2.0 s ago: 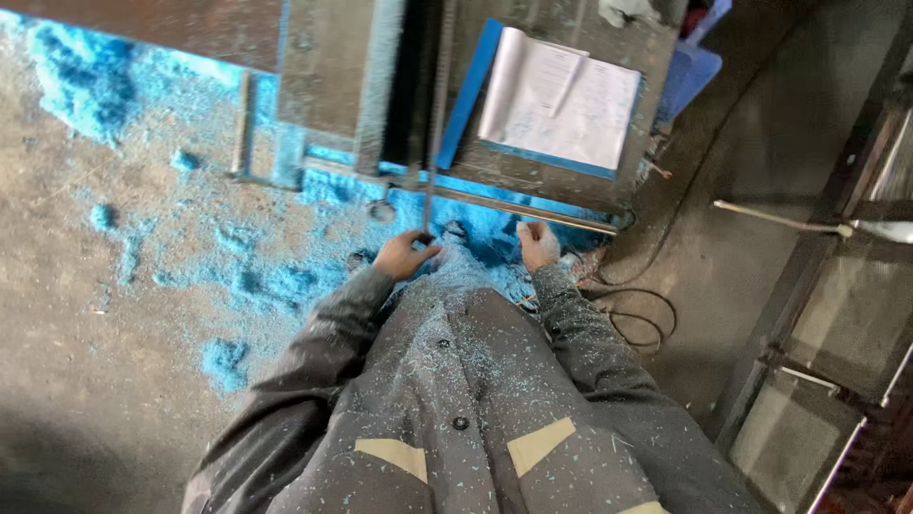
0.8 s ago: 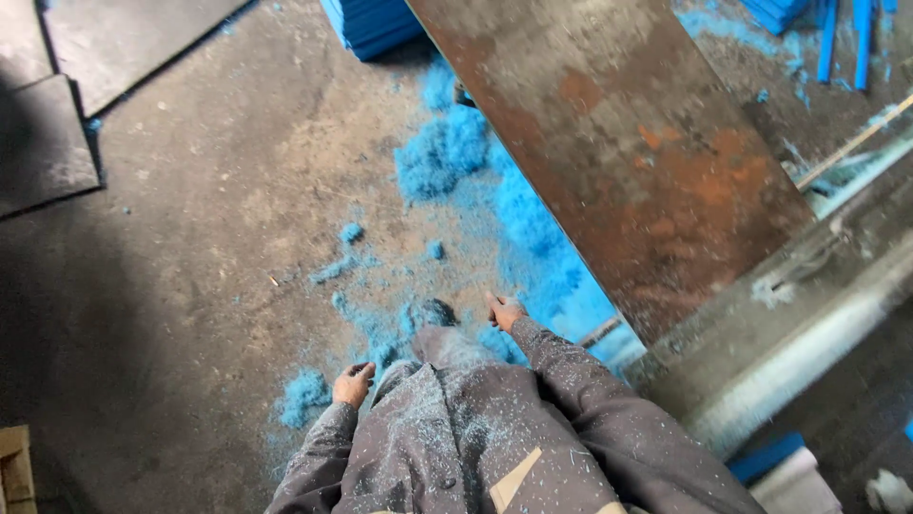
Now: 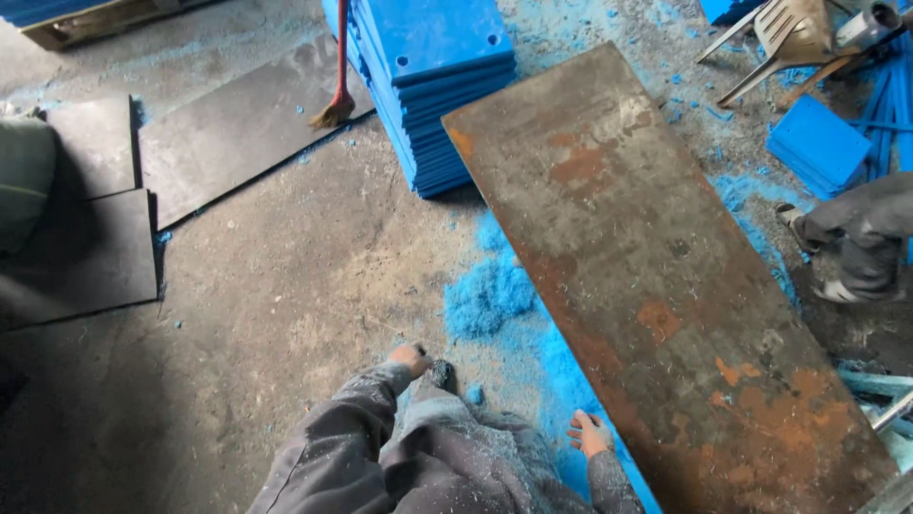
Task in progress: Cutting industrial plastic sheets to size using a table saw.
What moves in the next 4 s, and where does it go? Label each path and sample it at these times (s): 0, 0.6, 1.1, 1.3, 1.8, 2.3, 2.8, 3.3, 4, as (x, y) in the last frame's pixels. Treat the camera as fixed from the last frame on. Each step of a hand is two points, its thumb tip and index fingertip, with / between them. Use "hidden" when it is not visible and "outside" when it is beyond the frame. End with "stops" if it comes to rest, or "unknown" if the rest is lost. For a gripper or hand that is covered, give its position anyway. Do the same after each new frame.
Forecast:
rusty metal sliding saw table: (656, 293) (656, 293) (656, 293) (656, 293) (656, 293) (565, 302) (612, 307) (666, 281) (694, 274)
left hand: (434, 361)/(424, 354) (544, 320)/(563, 305) (525, 316)/(547, 304) (509, 319)/(531, 309) (478, 339)/(496, 306) (495, 346)/(519, 291) (526, 336)/(558, 280) (586, 307)/(614, 253) (616, 310)/(635, 252)
right hand: (577, 409)/(577, 413) (538, 308)/(536, 311) (502, 316)/(508, 289) (496, 358)/(492, 344) (590, 440)/(599, 454) (540, 460)/(586, 470) (555, 438)/(608, 462) (621, 415)/(665, 421) (659, 409)/(707, 414)

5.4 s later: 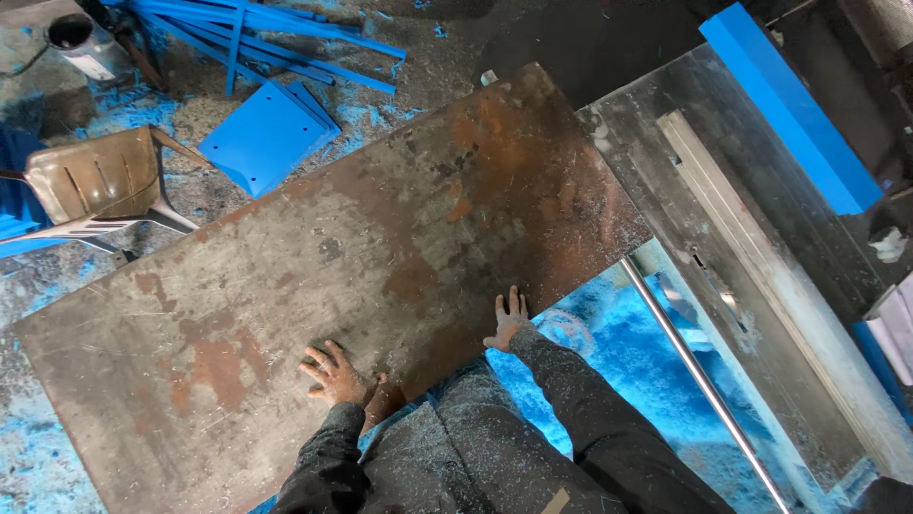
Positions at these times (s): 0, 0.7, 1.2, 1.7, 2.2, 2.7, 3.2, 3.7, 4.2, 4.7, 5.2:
left hand: (386, 377)/(327, 340) (392, 385)/(328, 354) (395, 385)/(329, 359) (399, 371)/(336, 343) (395, 380)/(332, 347) (393, 380)/(333, 348) (393, 378)/(337, 342) (388, 376)/(331, 337) (383, 380)/(329, 342) (386, 376)/(330, 338) (381, 388)/(321, 353)

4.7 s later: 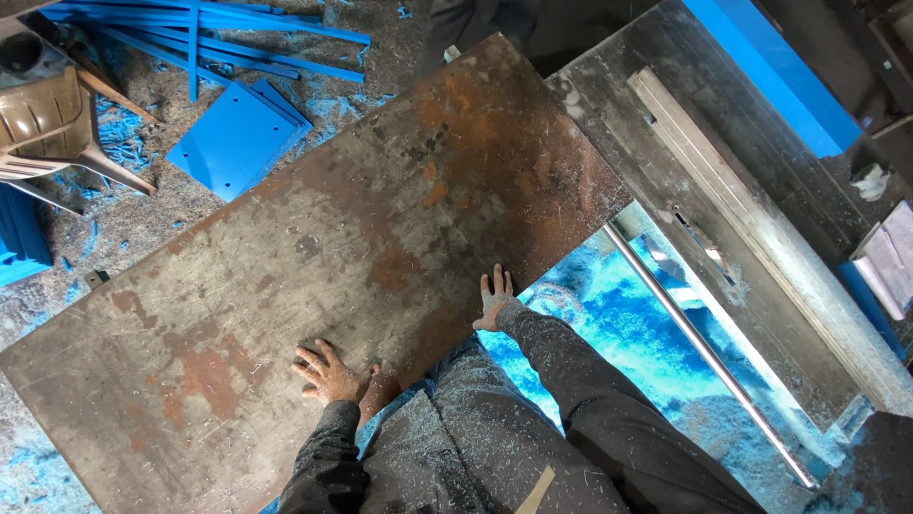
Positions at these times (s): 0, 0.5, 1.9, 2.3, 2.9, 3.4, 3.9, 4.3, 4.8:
left hand: (380, 367)/(319, 338) (376, 379)/(311, 354) (348, 406)/(333, 357) (348, 402)/(313, 363) (455, 326)/(451, 280) (447, 244)/(465, 211) (427, 219)/(442, 187) (437, 207)/(451, 176) (453, 199)/(471, 165)
right hand: (475, 327)/(485, 274) (470, 330)/(475, 277) (415, 371)/(388, 322) (449, 337)/(450, 293) (516, 376)/(531, 374) (483, 253)/(516, 241) (494, 315)/(508, 315) (509, 273)/(509, 275) (569, 300)/(564, 298)

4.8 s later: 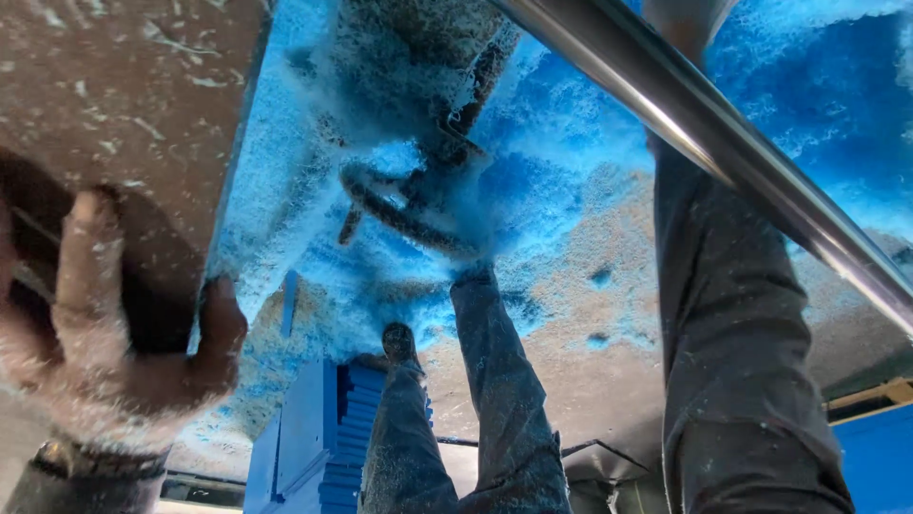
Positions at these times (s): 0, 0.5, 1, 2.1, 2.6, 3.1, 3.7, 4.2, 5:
left hand: (204, 304)/(104, 224) (224, 271)/(130, 177) (244, 262)/(172, 184) (102, 315)/(83, 289) (183, 284)/(124, 226) (176, 317)/(97, 247) (206, 262)/(116, 174) (226, 268)/(135, 178) (240, 323)/(143, 250)
right hand: (627, 66)/(615, 51) (532, 123)/(528, 98) (537, 102)/(538, 73) (475, 246)/(474, 225) (457, 278)/(464, 246) (520, 69)/(538, 37) (542, 44)/(571, 3) (530, 69)/(536, 42) (559, 31)/(563, 1)

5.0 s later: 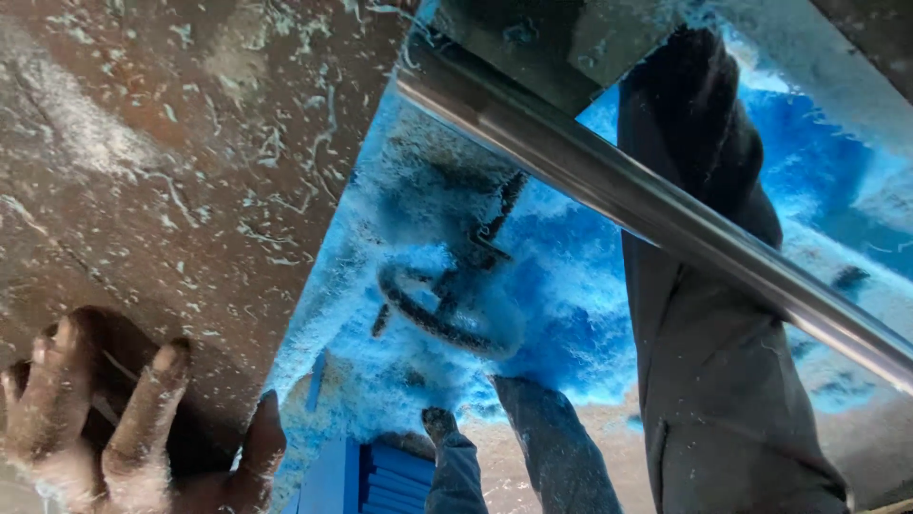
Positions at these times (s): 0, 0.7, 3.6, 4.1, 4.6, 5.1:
left hand: (251, 410)/(160, 356) (257, 388)/(153, 340) (121, 462)/(159, 399) unknown
right hand: (568, 93)/(571, 65) (579, 114)/(586, 92) (500, 286)/(493, 243) (434, 345)/(426, 296) (437, 444)/(433, 393) (584, 435)/(594, 442)

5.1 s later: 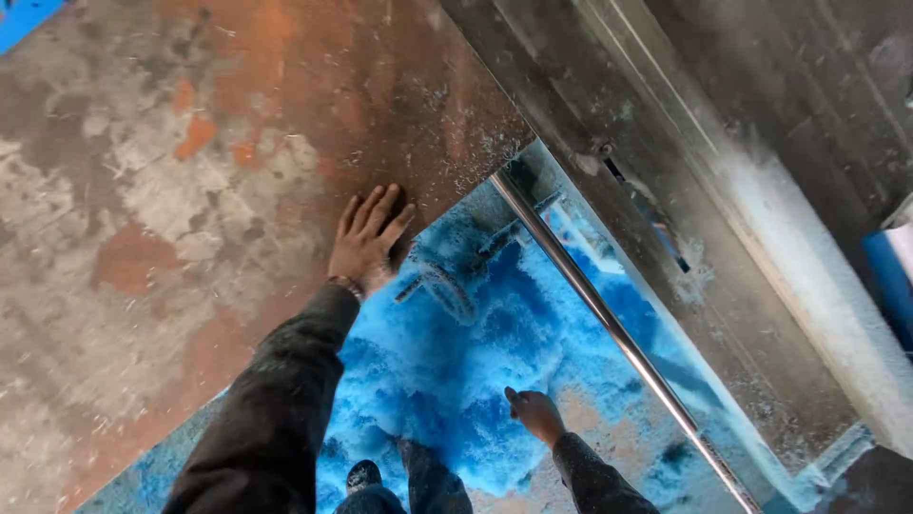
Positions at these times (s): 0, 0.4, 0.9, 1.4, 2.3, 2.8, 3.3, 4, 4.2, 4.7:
left hand: (409, 248)/(412, 210) (452, 439)/(441, 404) outside/(340, 472) (202, 488)/(243, 444) (236, 473)/(251, 470) (218, 482)/(249, 465) (211, 476)/(251, 459) (248, 454)/(265, 444) (265, 453)/(272, 434) (289, 447)/(299, 429)
right hand: (506, 395)/(514, 414) (452, 401)/(418, 401) (329, 475)/(316, 443) outside (431, 400)/(436, 406) (389, 415)/(400, 424) (407, 408)/(413, 412) (394, 412)/(400, 417) (397, 405)/(402, 412) (407, 403)/(414, 404)

